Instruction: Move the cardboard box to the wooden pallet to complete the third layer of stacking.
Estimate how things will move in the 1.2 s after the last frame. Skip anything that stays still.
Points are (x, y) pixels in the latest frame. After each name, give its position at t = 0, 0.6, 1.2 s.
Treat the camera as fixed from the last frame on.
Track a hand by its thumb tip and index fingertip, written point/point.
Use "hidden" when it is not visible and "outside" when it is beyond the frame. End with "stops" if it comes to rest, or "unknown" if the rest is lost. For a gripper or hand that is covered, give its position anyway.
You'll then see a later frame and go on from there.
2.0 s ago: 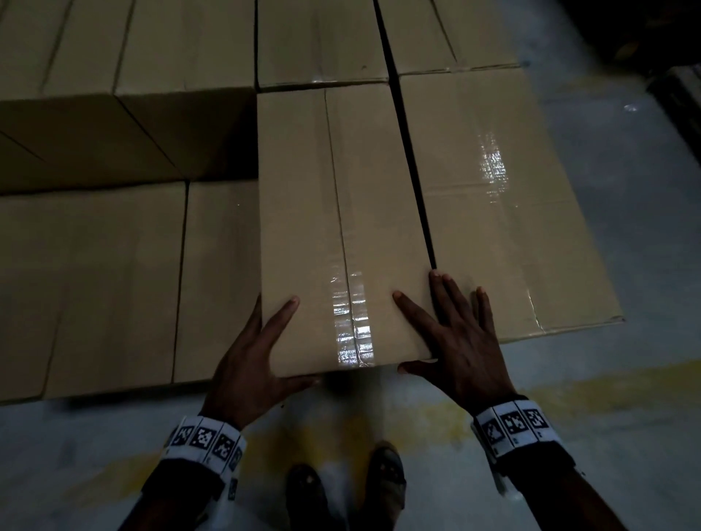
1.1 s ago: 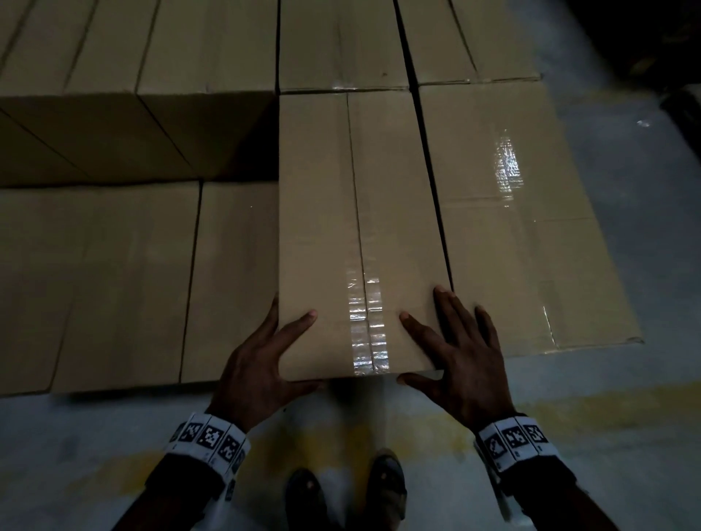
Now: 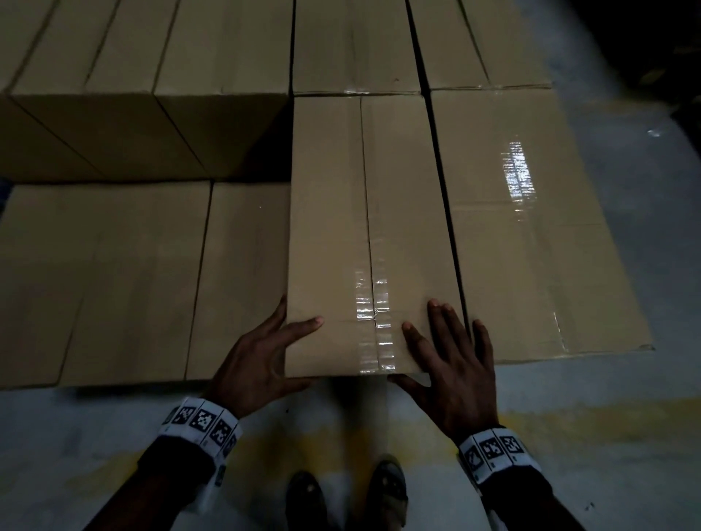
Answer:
taped brown cardboard box: (370, 230) (373, 227) (373, 253)
right hand: (397, 369)/(413, 320) (402, 373)/(410, 316) (438, 376)/(432, 316)

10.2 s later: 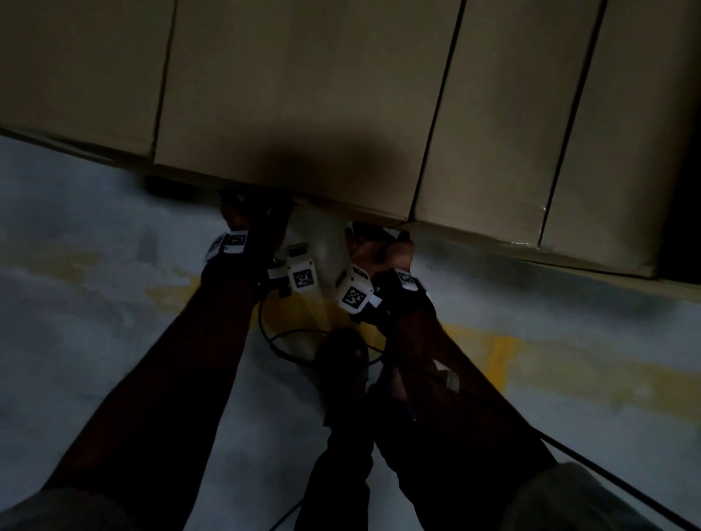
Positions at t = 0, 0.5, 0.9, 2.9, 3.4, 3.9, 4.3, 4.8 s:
plain brown cardboard box: (77, 68) (77, 68) (77, 68) hidden hidden (100, 45) (84, 39) (84, 39)

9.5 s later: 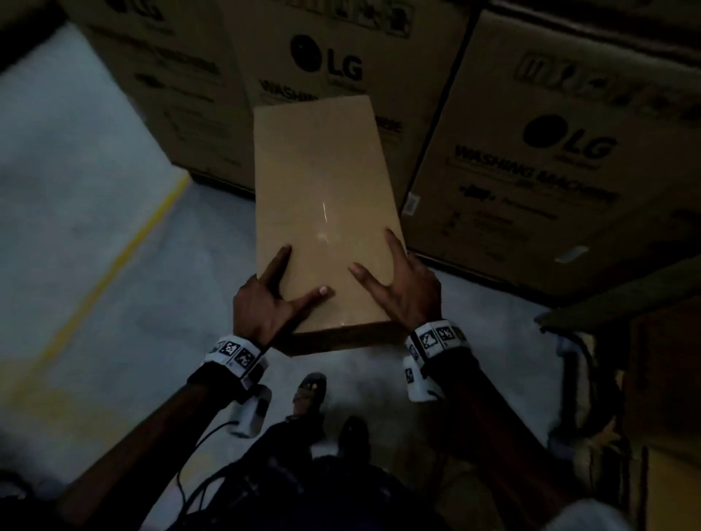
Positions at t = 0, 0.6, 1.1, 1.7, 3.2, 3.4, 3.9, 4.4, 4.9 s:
taped cardboard box with crease: (325, 214) (8, 214) outside outside outside outside outside outside outside
left hand: (326, 285)/(285, 243) (94, 301)/(22, 280) outside outside outside outside outside outside outside
right hand: (354, 265)/(388, 228) (110, 247)/(137, 180) outside outside outside outside outside outside outside

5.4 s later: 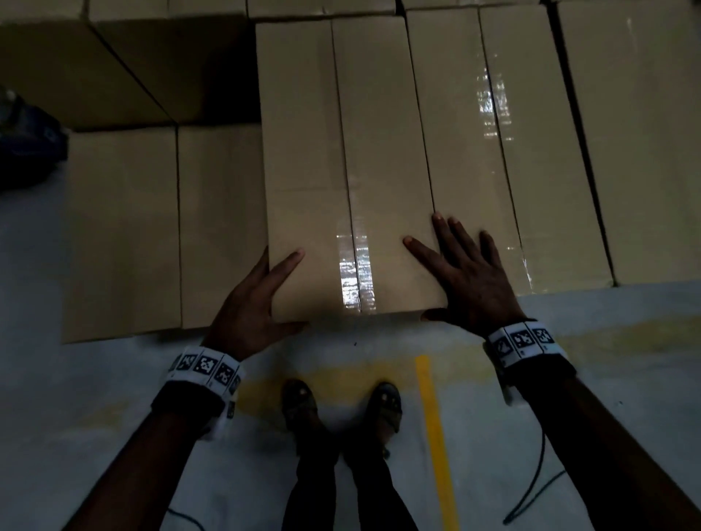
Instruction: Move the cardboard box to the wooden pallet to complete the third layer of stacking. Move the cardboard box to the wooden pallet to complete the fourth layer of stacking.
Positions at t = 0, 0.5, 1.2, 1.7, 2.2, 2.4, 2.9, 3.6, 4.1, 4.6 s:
taped cardboard box with crease: (347, 164) (348, 176) (347, 183) (343, 160) (343, 155) (343, 155) (343, 155) hidden hidden hidden
left hand: (306, 326)/(297, 250) (305, 323)/(295, 245) (301, 324)/(295, 244) (294, 339)/(283, 262) (346, 475)/(330, 353) outside/(195, 396) outside outside unknown
right hand: (427, 321)/(416, 233) (425, 314)/(418, 234) (427, 310)/(419, 237) (428, 323)/(419, 240) (412, 449)/(400, 315) (339, 497)/(309, 347) outside outside unknown

